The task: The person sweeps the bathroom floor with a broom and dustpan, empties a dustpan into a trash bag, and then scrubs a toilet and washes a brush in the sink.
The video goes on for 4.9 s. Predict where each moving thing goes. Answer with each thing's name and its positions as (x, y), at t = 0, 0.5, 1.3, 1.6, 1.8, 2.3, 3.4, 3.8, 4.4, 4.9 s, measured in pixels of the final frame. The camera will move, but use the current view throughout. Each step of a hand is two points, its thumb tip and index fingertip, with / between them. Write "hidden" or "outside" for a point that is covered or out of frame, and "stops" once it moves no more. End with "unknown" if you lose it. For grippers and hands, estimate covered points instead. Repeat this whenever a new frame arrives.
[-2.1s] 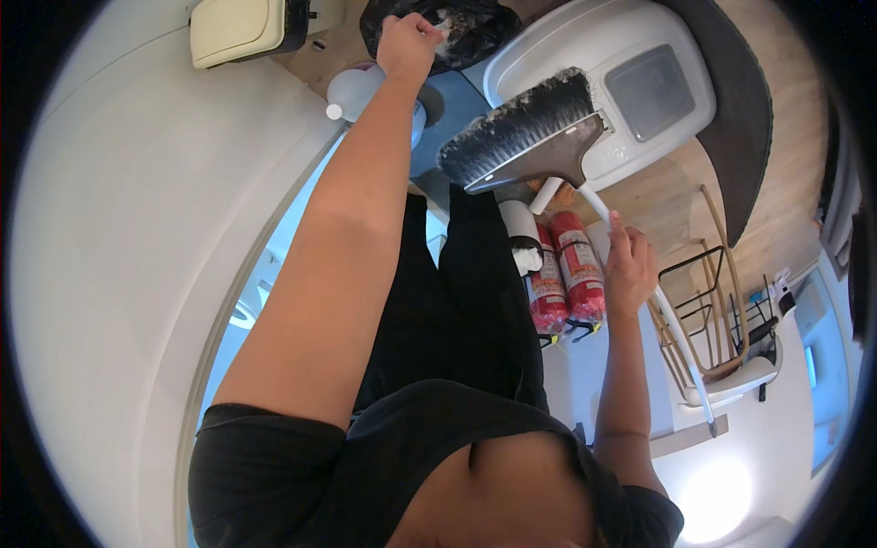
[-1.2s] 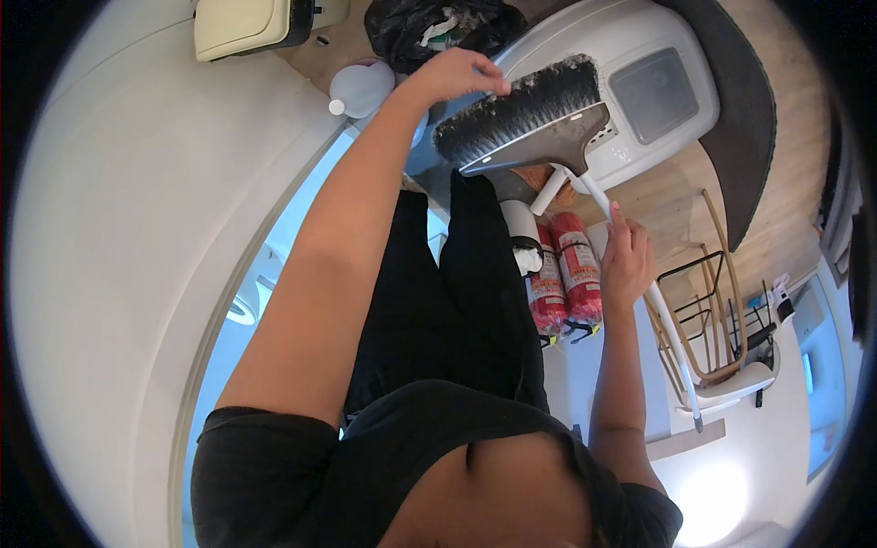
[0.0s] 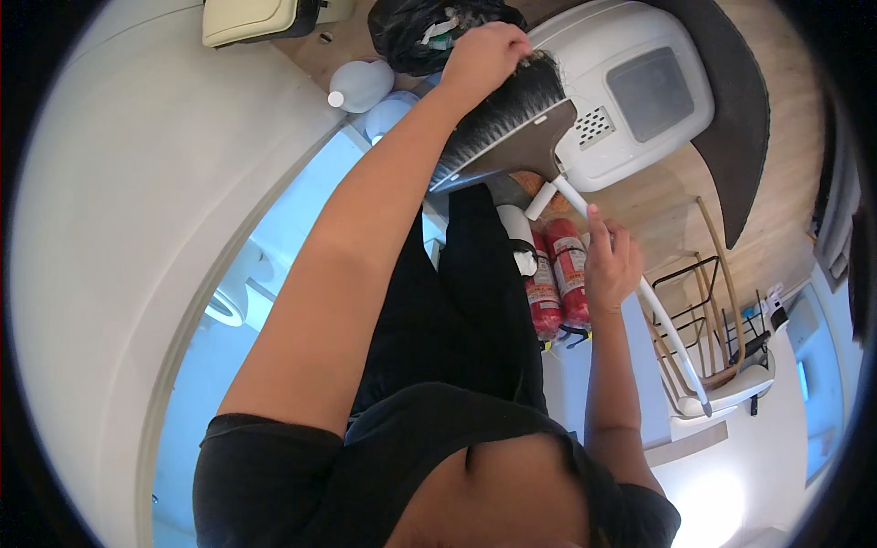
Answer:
broom with white handle: (560, 182) (564, 190) (594, 183) (597, 141) (602, 54) (592, 14) outside stops
black trash bag: (436, 30) (436, 30) (436, 30) (436, 30) (436, 30) (436, 30) (446, 30) (438, 30) (434, 30) (431, 7)
left hand: (522, 46)/(519, 36) (508, 52)/(505, 45) (424, 89)/(430, 93) (385, 65)/(388, 68) (411, 56)/(412, 57) (416, 32)/(429, 43) (434, 32)/(428, 18) (418, 13)/(419, 19) (424, 18)/(417, 26) (379, 41)/(378, 42)
right hand: (605, 232)/(595, 205) (602, 240)/(595, 216) (607, 238)/(610, 212) (611, 198)/(615, 170) (624, 100)/(621, 76) (606, 27)/(607, 24) (471, 38)/(473, 36) (463, 34)/(466, 31) (434, 37)/(441, 22) (482, 50)/(481, 49)

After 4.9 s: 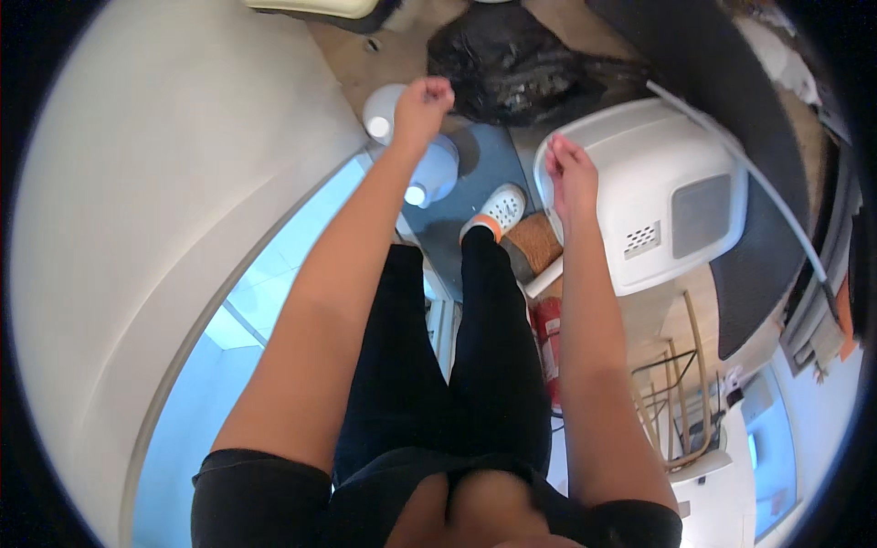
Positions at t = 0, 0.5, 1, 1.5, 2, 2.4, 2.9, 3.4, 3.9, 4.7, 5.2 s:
left hand: (448, 92)/(443, 90) (277, 362)/(271, 328) (147, 374)/(149, 358) (122, 371)/(124, 359) (99, 333)/(101, 324) (109, 336)/(111, 330) (150, 361)/(155, 356) (138, 348)/(140, 343) (137, 330)/(140, 326) (147, 315)/(150, 310) (161, 285)/(164, 281)
right hand: (558, 141)/(553, 135) (241, 453)/(283, 471) (128, 442)/(128, 437) (99, 358)/(99, 349) (88, 293)/(94, 289) (102, 334)/(106, 332) (141, 359)/(143, 359) (126, 332)/(129, 330) (142, 330)/(145, 329) (153, 297)/(155, 295) (179, 243)/(183, 239)

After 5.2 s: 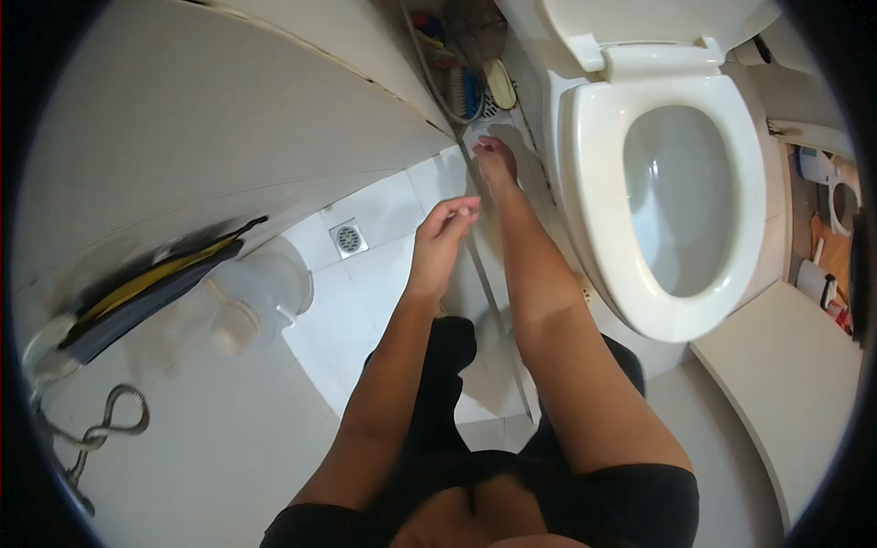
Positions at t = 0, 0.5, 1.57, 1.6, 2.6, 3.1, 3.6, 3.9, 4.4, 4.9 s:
blue scrub brush: (466, 93) (466, 93) (452, 98) (454, 98) (446, 118) (445, 86) (444, 83) (449, 101) stops
right hand: (473, 141)/(477, 140) (461, 101)/(474, 101) (450, 100)/(445, 83) (450, 100)/(446, 82) (451, 112)/(450, 112) (443, 81)/(441, 73) (442, 88)/(443, 75) (449, 95)/(448, 85) (454, 95)/(454, 92) (478, 74)/(485, 62)

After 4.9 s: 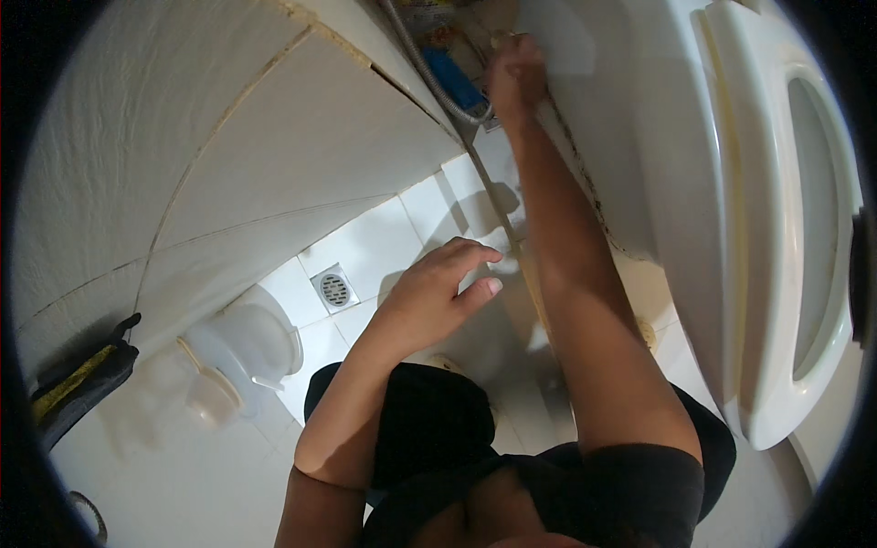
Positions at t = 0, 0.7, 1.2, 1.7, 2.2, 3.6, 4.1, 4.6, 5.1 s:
cream scrub brush with red and white bristles: (515, 55) (545, 253) hidden hidden hidden hidden hidden hidden hidden
left hand: (495, 285)/(499, 259) (489, 326)/(477, 293) unknown
right hand: (496, 49)/(503, 34) (552, 234)/(533, 221) unknown

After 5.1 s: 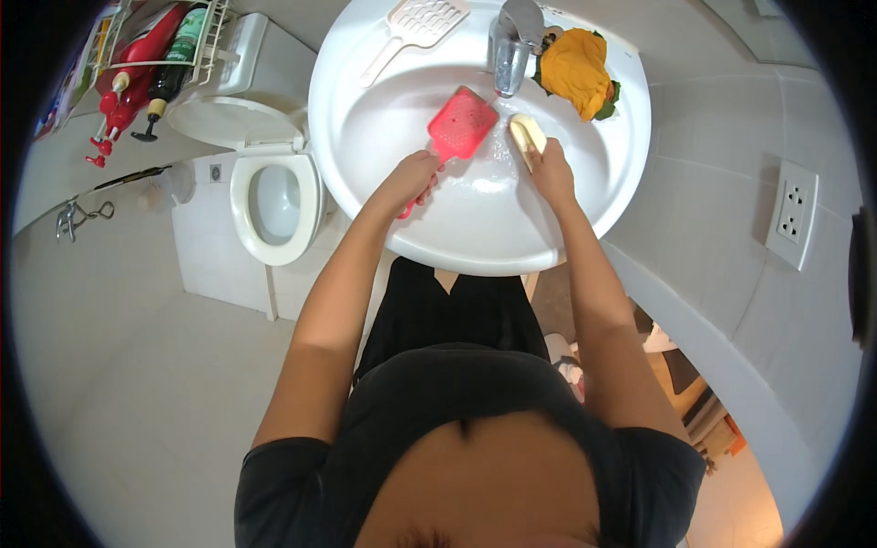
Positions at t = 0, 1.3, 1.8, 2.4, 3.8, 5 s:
cream scrub brush with red and white bristles: (526, 140) (487, 107) (468, 116) (481, 106) (471, 121) (486, 132)
pink litter scoop: (456, 133) (446, 142) (442, 144) (449, 137) (442, 135) (440, 152)
left hand: (437, 160)/(440, 174) (419, 148)/(409, 171) (422, 147)/(408, 171) (430, 143)/(419, 171) (426, 146)/(417, 166) (428, 172)/(418, 167)
right hand: (524, 148)/(538, 153) (497, 121)/(498, 115) (491, 121)/(489, 122) (489, 120)/(492, 118) (488, 131)/(488, 130) (485, 136)/(483, 135)

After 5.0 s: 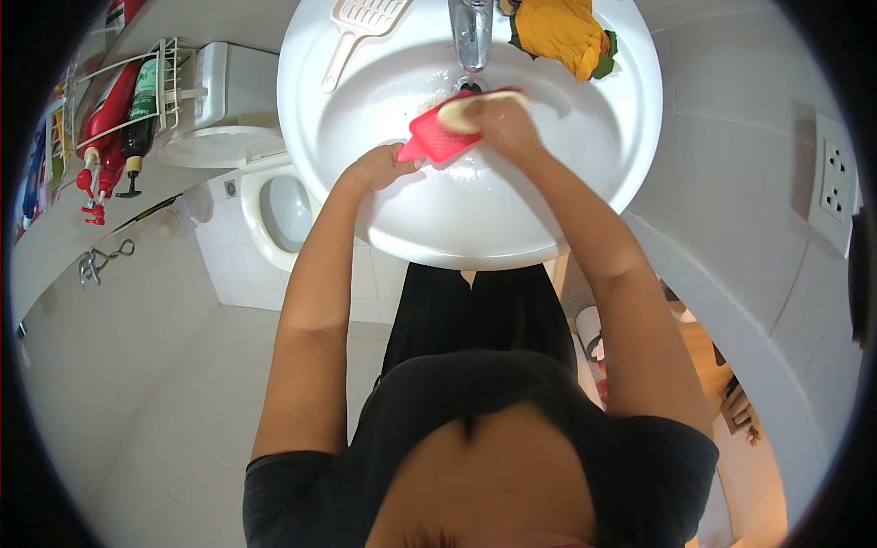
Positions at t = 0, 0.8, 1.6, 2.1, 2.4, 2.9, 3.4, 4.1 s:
cream scrub brush with red and white bristles: (478, 110) (462, 116) (501, 93) (496, 114) (473, 83) (499, 111) (510, 111) (460, 85)
pink litter scoop: (437, 137) (432, 123) (452, 124) (446, 127) (454, 127) (449, 129) (453, 126) (441, 128)
left hand: (424, 163)/(415, 158) (419, 152)/(414, 160) (422, 143)/(417, 154) (418, 145)/(411, 156) (424, 145)/(418, 155) (419, 147)/(413, 160) stops
right hand: (481, 113)/(479, 112) (458, 126)/(475, 104) (492, 107)/(511, 92) (486, 120)/(499, 98) (474, 100)/(486, 79) (489, 119)/(500, 99) (500, 121)/(516, 102) (450, 99)/(473, 80)

